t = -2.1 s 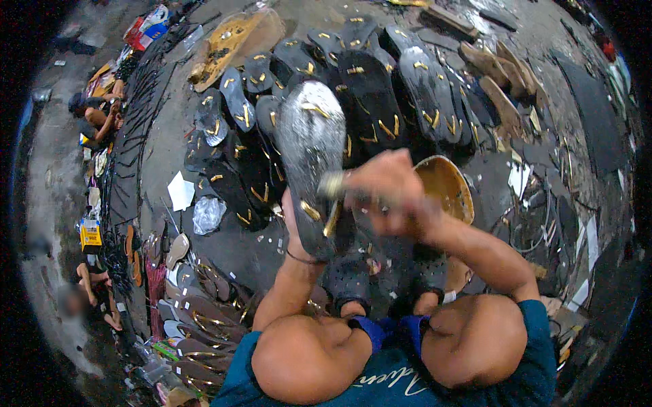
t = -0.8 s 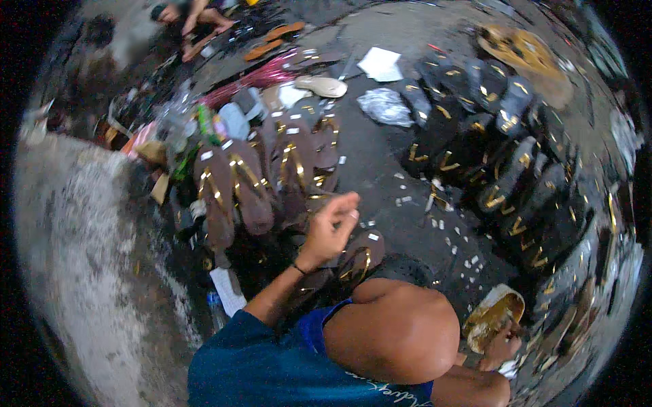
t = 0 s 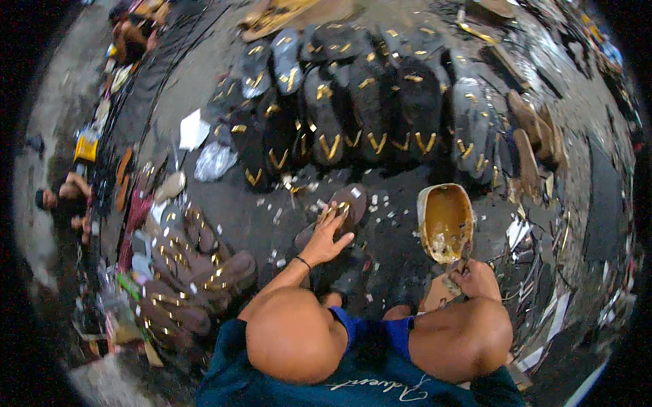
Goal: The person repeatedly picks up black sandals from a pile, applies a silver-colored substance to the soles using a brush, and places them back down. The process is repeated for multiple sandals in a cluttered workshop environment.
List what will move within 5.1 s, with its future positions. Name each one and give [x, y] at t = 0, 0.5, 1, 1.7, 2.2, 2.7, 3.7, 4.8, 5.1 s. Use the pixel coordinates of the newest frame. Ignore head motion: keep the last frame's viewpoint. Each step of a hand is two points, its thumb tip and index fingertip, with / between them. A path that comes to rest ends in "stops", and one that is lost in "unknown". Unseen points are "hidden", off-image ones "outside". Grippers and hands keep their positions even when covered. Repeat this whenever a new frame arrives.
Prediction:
glue brush: [464, 259] [374, 217] [375, 226] [474, 216] [484, 222] [362, 267] [388, 248] [477, 237] [480, 250]
black-soled sandal with gold straps: [332, 218] [359, 197] [365, 205] [335, 246] [344, 186] [334, 138] [365, 112] [385, 39] [385, 39]
left hand: [350, 236]/[345, 211] [344, 162]/[368, 159] [337, 170]/[365, 161] [287, 244]/[309, 244] [326, 189]/[349, 192] [309, 143]/[346, 142] [348, 100]/[374, 99] [237, 265]/[233, 260] [225, 260]/[225, 264]
right hand: [457, 268]/[465, 263] [380, 209]/[374, 191] [381, 211]/[378, 194] [462, 217]/[469, 212] [454, 234]/[455, 222] [368, 249]/[358, 231] [384, 256]/[378, 239] [469, 244]/[475, 236] [470, 256]/[478, 251]

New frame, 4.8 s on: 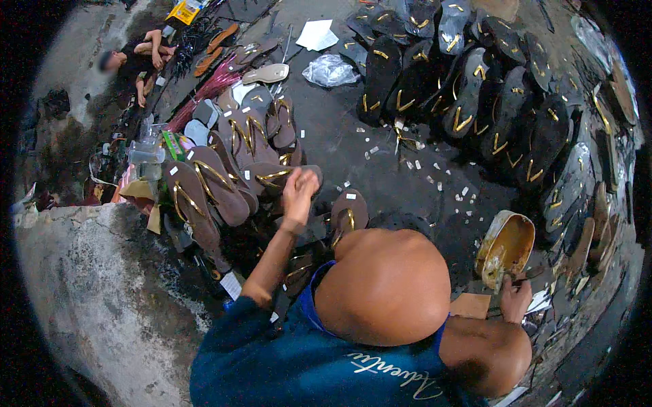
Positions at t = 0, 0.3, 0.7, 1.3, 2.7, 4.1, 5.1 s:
glue brush: [517, 279] [512, 292] [486, 305] [521, 190] [528, 255] [474, 222] [457, 244]
black-soled sandal with gold straps: [282, 178] [286, 180] [419, 174] [480, 192] [410, 207] [502, 139] [489, 134]
left hand: [303, 176]/[300, 170] [290, 166]/[287, 170] [402, 194]/[405, 170] [474, 147]/[492, 159] [395, 169]/[410, 181] [472, 116]/[494, 130] [465, 114]/[485, 125]
right hand: [508, 280]/[515, 277] [502, 291]/[509, 291] [488, 300]/[497, 302] [501, 203]/[512, 184] [520, 251]/[525, 247] [450, 238]/[461, 213] [456, 234]/[464, 210]

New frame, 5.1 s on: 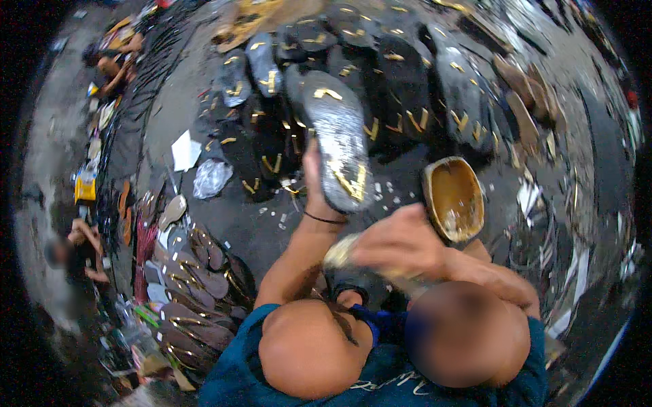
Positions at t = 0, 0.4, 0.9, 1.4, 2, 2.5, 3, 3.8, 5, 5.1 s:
glue brush: [372, 263] [400, 220] [476, 188] [485, 179] [469, 246] [479, 193] [387, 180] [443, 109] [410, 180] [405, 148]
black-soled sandal with gold straps: [338, 140] [275, 131] [267, 117] stops
black-soled sandal with gold straps: hidden hidden [209, 250] [209, 225] [355, 189] [371, 199] [366, 203] [368, 201] [374, 152] [378, 159]
left hand: [309, 142]/[334, 133] [261, 143]/[270, 132] [233, 221]/[221, 223] [228, 230]/[227, 225] [384, 212]/[389, 180] [393, 213]/[397, 191] [349, 164]/[372, 158] [330, 175]/[364, 162] [344, 159]/[377, 160] [340, 157]/[372, 156]
right hand: [368, 253]/[352, 234] [390, 238]/[384, 227] [458, 193]/[459, 185] [473, 186]/[480, 178] [472, 255]/[479, 249] [459, 204]/[462, 191] [396, 179]/[384, 160] [422, 127]/[424, 112] [398, 192]/[400, 171] [385, 185]/[380, 163]

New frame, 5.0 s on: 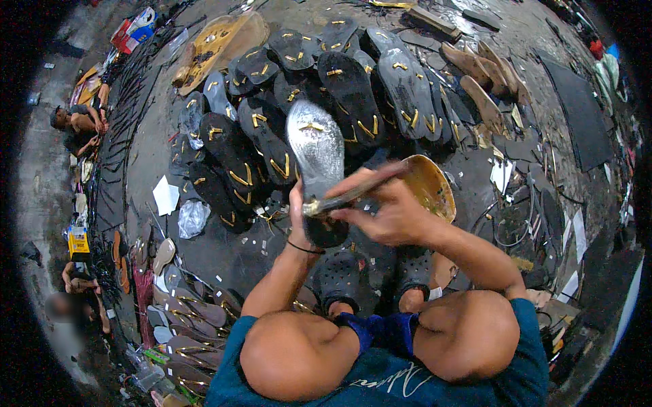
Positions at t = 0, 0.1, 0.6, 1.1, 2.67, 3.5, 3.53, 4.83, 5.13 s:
glue brush: [354, 190] [344, 161] [338, 280] [330, 304] [455, 175] [450, 195] [448, 202] [333, 173] [346, 228]
black-soled sandal with gold straps: [319, 171] [323, 178] [284, 162] [299, 160] [219, 101] stops
black-soled sandal with gold straps: hidden hidden hidden hidden hidden [325, 235] [330, 228] [331, 232] [314, 216]
black-soled sandal with gold straps: hidden hidden hidden hidden [293, 286] [285, 217] stops
left hand: [298, 182]/[329, 177] [294, 182]/[322, 174] [267, 172]/[286, 161] [294, 162]/[312, 149] [278, 302]/[267, 295] [315, 260]/[327, 237] [322, 258]/[340, 235] [305, 186]/[330, 176] [275, 196]/[303, 175]
right hand: [346, 204]/[342, 184] [332, 201]/[321, 181] [339, 257]/[314, 238] [335, 274]/[310, 266] [431, 182]/[434, 174] [442, 206]/[455, 202] [446, 214]/[460, 210] [342, 179]/[328, 164] [341, 238]/[330, 223]

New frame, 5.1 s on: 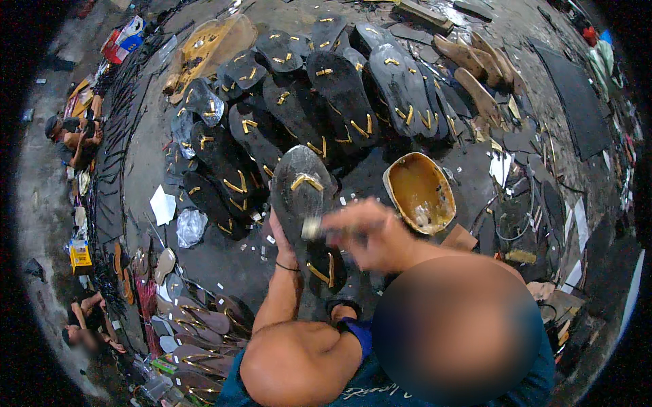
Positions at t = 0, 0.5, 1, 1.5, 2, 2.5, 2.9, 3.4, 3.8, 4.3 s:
glue brush: [341, 230] [343, 245] [452, 187] [339, 177] [333, 272] [325, 210] [339, 277] [400, 209] [432, 169] [449, 203]
black-soled sandal with gold straps: [309, 219] [297, 218] [314, 261] [307, 190] [270, 177] [321, 193] [244, 177] [300, 102] [314, 104] [314, 104]
black-soled sandal with gold straps: [278, 221] [278, 221] [278, 221] [278, 221] [278, 221] [278, 221] [278, 221] [278, 221] [309, 230] [297, 244]
left hand: [268, 199]/[295, 176] [258, 199]/[276, 185] [277, 275]/[301, 266] [288, 190]/[314, 178] [251, 183]/[276, 169] [299, 175]/[323, 170] [227, 170]/[247, 151] [294, 117]/[290, 110] [306, 237]/[314, 230] [300, 236]/[290, 233]
right hand: [337, 241]/[324, 226] [340, 259]/[331, 247] [451, 198]/[454, 185] [325, 202]/[320, 184] [345, 278]/[315, 268] [327, 218]/[300, 197] [350, 276]/[321, 267] [385, 220]/[385, 206] [425, 176]/[432, 166] [440, 219]/[454, 215]

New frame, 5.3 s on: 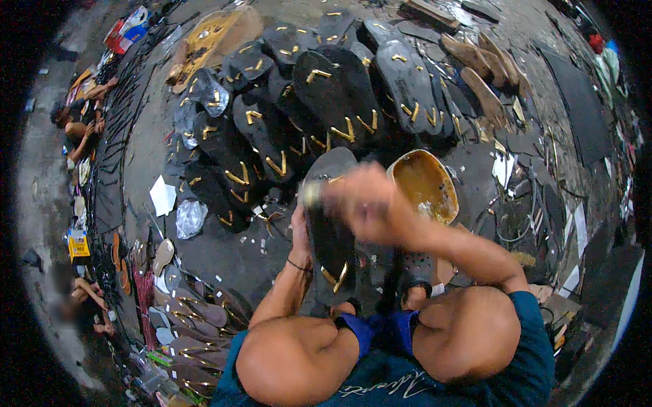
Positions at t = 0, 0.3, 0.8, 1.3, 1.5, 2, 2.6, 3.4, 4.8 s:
glue brush: [344, 200] [346, 191] [368, 120] [430, 180] [454, 196] [350, 160] [346, 288] [333, 299] [388, 199]
black-soled sandal with gold straps: [332, 224] [305, 220] [307, 222] [314, 256] [308, 258] [321, 188] [278, 172] [262, 162] [277, 126]
left hand: [302, 191]/[325, 179] [263, 203]/[297, 181] [266, 204]/[294, 183] [271, 261]/[294, 251] [270, 263]/[292, 254] [290, 185]/[319, 175] [244, 184]/[272, 164] [236, 161]/[260, 146] [215, 346]/[178, 344]
right hand: [345, 203]/[330, 193] [342, 199]/[329, 187] [350, 141]/[351, 126] [428, 186]/[430, 181] [449, 206]/[458, 196] [333, 185]/[328, 168] [336, 282]/[311, 273] [342, 298]/[315, 294] [375, 217]/[375, 207]

